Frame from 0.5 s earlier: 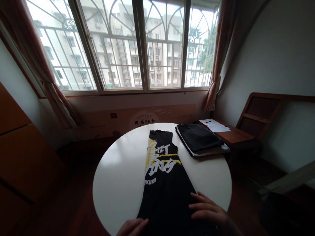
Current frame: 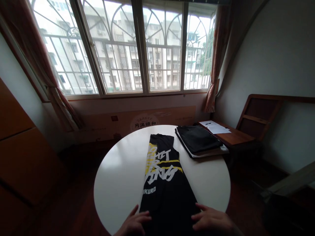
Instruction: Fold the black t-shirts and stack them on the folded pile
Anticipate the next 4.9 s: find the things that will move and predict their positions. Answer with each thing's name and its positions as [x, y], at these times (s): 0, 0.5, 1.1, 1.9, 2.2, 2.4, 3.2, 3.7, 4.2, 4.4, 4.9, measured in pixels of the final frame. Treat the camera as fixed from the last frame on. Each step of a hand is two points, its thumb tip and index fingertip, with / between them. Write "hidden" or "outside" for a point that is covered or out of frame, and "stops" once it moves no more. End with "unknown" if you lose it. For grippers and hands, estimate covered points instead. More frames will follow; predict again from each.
black t-shirt with white and yellow print: [166, 187] [170, 193] [166, 175] [167, 173] [167, 173] [166, 174] [167, 168] [194, 155] [197, 108] [195, 129] [197, 139]
right hand: outside/[194, 234] [198, 191]/[196, 188] [172, 145]/[172, 139] [187, 201]/[177, 182] [190, 198]/[176, 184] [191, 197]/[176, 186] [191, 176]/[188, 174] [214, 118]/[210, 119] [212, 101]/[210, 101] [214, 130]/[209, 130] [215, 139]/[210, 142]

